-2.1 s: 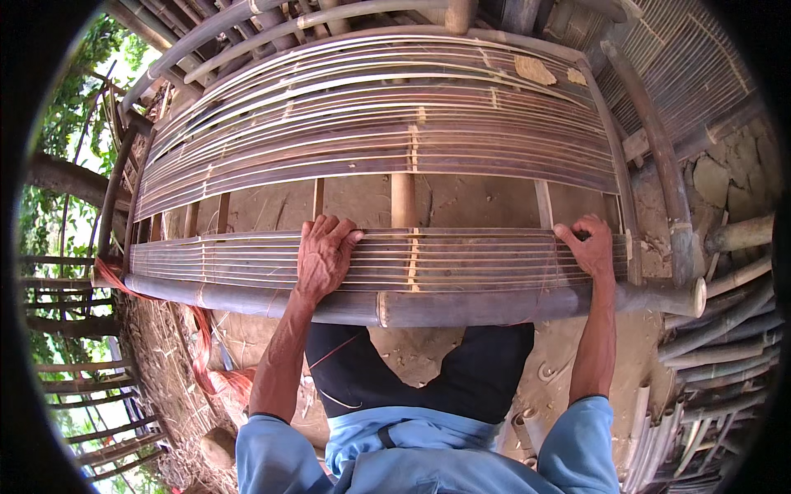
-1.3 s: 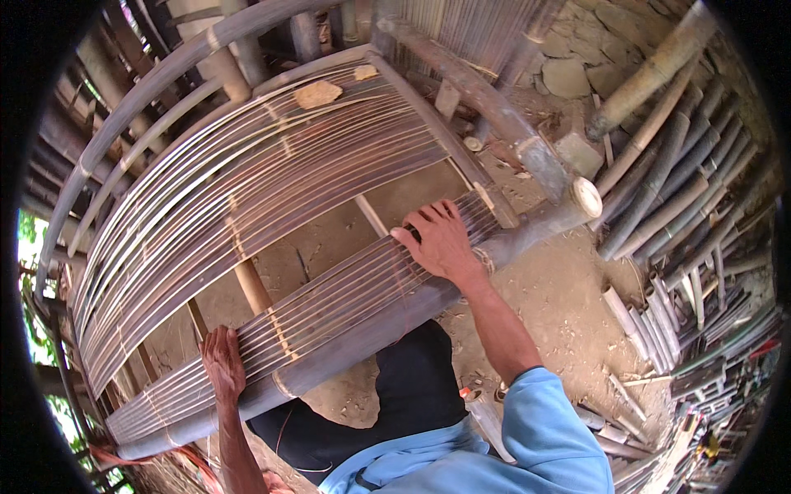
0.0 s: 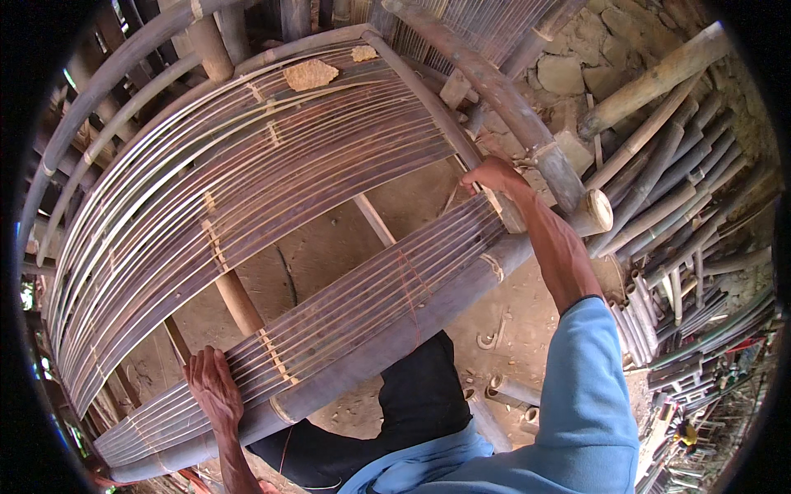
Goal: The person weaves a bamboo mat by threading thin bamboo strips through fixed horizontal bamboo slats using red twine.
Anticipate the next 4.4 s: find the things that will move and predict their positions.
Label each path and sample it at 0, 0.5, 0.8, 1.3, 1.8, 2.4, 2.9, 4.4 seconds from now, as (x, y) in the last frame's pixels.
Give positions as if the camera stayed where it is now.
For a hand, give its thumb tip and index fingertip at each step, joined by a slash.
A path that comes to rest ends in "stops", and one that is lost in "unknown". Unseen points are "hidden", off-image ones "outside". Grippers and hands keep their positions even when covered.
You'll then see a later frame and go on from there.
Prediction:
red twine strand: (408, 274) (408, 274) (408, 274) (406, 280) (438, 243) (376, 227) (459, 292) (432, 305)
left hand: (215, 351)/(217, 367) (224, 355)/(210, 350) (405, 306)/(382, 317) (395, 311)/(373, 312) (210, 318)/(217, 315) (366, 232)/(360, 233) (179, 358)/(172, 365) (369, 243)/(359, 252)
right hand: (462, 184)/(474, 189) (460, 174)/(484, 151) (464, 216)/(479, 182) (413, 278)/(410, 266) (458, 238)/(456, 224) (394, 226)/(390, 228) (489, 302)/(484, 307) (484, 218)/(465, 246)

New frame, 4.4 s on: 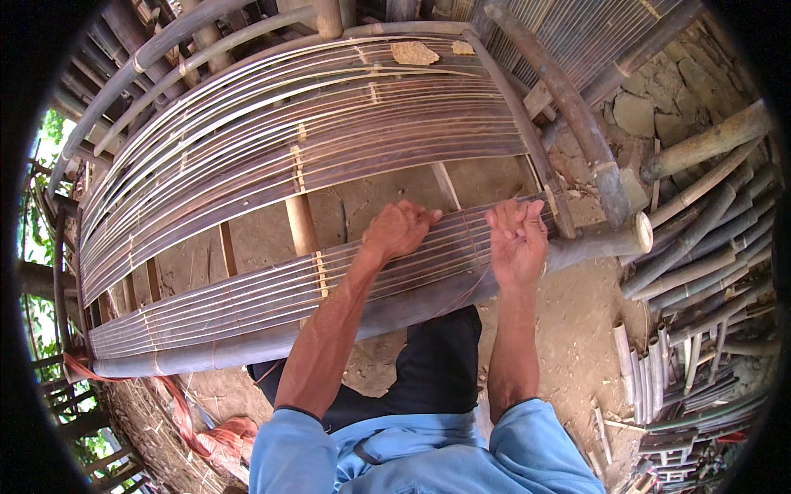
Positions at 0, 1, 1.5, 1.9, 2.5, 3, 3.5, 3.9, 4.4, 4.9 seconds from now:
red twine strand: (482, 266) (449, 263) hidden hidden hidden hidden hidden hidden hidden hidden
red twine strand: hidden (244, 305) (175, 337) (225, 282) (260, 263) (268, 237) (249, 261) (212, 303) (243, 324) (252, 327)
left hand: (435, 210)/(422, 218) (225, 328)/(221, 329) (86, 407)/(94, 406) (100, 323)/(105, 317) (200, 264)/(208, 255) (249, 238)/(250, 234) (215, 280)/(208, 229) (156, 384)/(161, 391) (190, 415)/(182, 411) (225, 389)/(234, 393)
right hand: (542, 207)/(521, 227) (381, 409)/(385, 393) (284, 271)/(289, 249) (296, 231)/(311, 230) (276, 277)/(276, 272) (260, 245)/(263, 232) (226, 261)/(234, 264) (242, 240)/(251, 239) (259, 264)/(287, 259) (264, 265)/(289, 256)

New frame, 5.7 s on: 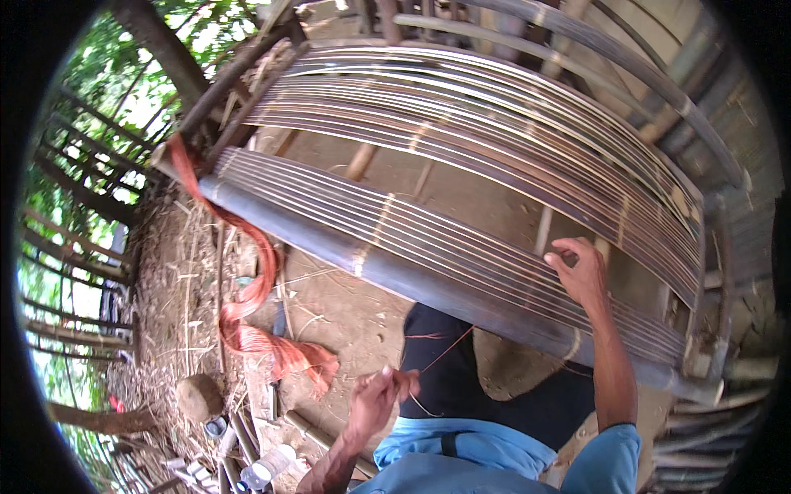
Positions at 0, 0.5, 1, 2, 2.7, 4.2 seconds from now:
red twine strand: hidden (391, 246) (340, 221) (416, 204) (342, 271) (363, 217)
left hand: (379, 372)/(391, 393) (344, 286)/(327, 265) (165, 223)/(167, 211) (389, 212)/(383, 169) (247, 381)/(243, 381) (303, 276)/(323, 297)
right hand: (543, 255)/(547, 246) (433, 212)/(450, 225) (440, 202)/(445, 195) (444, 190)/(439, 194) (415, 186)/(418, 184) (391, 165)/(396, 166)

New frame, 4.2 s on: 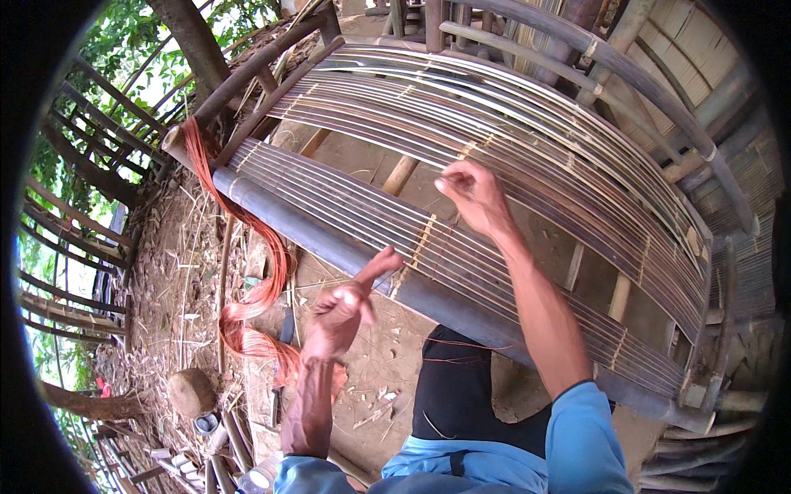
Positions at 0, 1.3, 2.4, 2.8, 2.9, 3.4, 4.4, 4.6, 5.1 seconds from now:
red twine strand: (414, 235) (371, 285) (388, 419) (388, 419) (388, 419) (388, 419) hidden hidden hidden
red twine strand: hidden hidden hidden hidden hidden (276, 212) (337, 162) (328, 166) (323, 163)
left hand: (353, 298)/(370, 321) (301, 332)/(283, 317) (294, 470)/(278, 434) (280, 291)/(262, 274) (277, 260)/(260, 242) (262, 219)/(263, 214) (330, 149)/(329, 150) (326, 152)/(327, 146) (312, 147)/(311, 137)
right hand: (444, 181)/(446, 182) (486, 240)/(501, 257) (484, 232)/(488, 241) (487, 237)/(495, 247) (489, 240)/(499, 249) (507, 243)/(521, 254) (345, 160)/(345, 156) (340, 163)/(338, 165) (334, 162)/(337, 162)

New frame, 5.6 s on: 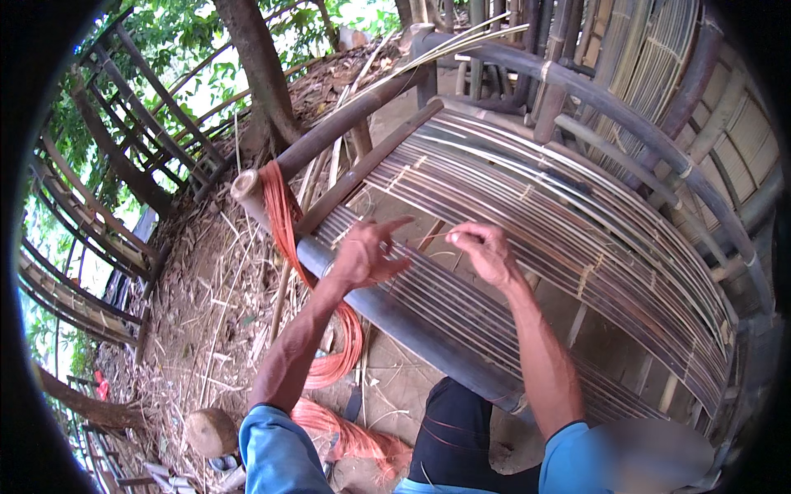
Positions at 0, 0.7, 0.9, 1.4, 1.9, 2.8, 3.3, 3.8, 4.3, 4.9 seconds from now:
thin bamboo strip: (618, 327) (618, 327) (618, 327) (618, 327) (607, 310) (578, 333) (575, 333) (576, 338) (573, 341) (568, 341)
red twine strand: (426, 245) (367, 315) (375, 278) (392, 287) (321, 276) (295, 271) (315, 267) hidden hidden hidden
left hand: (399, 259)/(399, 219) (251, 404)/(240, 403) (320, 330)/(303, 311) (322, 280)/(336, 304) (264, 287)/(277, 299) (191, 276)/(207, 276) (244, 261)/(256, 259) (446, 250)/(435, 249) stops
right hand: (448, 240)/(443, 241) (453, 264)/(464, 277) (455, 266)/(466, 281) (469, 277)/(479, 284) (601, 316)/(607, 304) (579, 348)/(582, 336) (579, 342)/(582, 333) (577, 344)/(578, 334) stops

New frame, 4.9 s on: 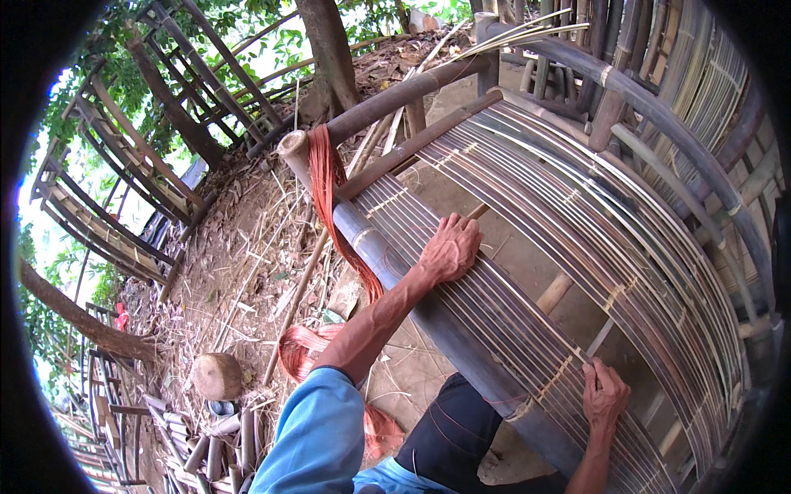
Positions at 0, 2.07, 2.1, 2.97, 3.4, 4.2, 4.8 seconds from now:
thin bamboo strip: (590, 364) (622, 395) (621, 395) (626, 412) (633, 403) (600, 375) (600, 375)
red twine strand: hidden (442, 253) (442, 253) hidden hidden (358, 273) (386, 205)
left hand: (480, 241)/(473, 236) (534, 311)/(526, 301) (534, 311)/(525, 301) (535, 311)/(517, 297) (535, 300)/(535, 292) (277, 304)/(276, 305) (238, 173)/(249, 150)
right hand: (590, 366)/(596, 360) (600, 385)/(607, 396) (600, 385)/(606, 396) (593, 387)/(604, 397) (611, 395)/(614, 402) (582, 311)/(587, 311) (498, 245)/(505, 245)

